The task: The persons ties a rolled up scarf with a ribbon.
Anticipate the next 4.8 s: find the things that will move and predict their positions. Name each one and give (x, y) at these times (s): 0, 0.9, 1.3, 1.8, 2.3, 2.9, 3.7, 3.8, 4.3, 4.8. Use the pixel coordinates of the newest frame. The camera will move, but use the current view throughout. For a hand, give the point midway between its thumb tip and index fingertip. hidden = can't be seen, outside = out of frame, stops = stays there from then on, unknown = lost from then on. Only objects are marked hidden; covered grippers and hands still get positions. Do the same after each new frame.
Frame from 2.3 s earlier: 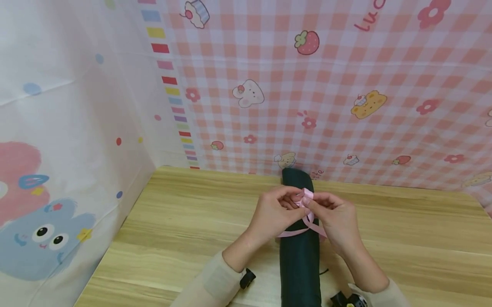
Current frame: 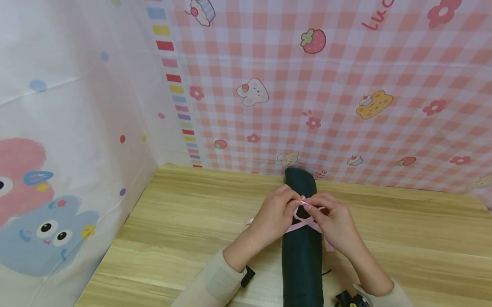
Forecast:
right hand: (300, 203) (301, 201) (301, 205) (298, 208) (301, 210) (303, 206) (311, 205) (313, 206) (319, 206) (317, 221)

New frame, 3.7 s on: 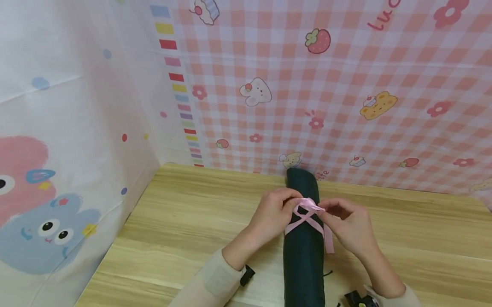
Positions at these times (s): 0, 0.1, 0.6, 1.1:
right hand: (313, 206) (315, 206) (321, 206) (319, 222)

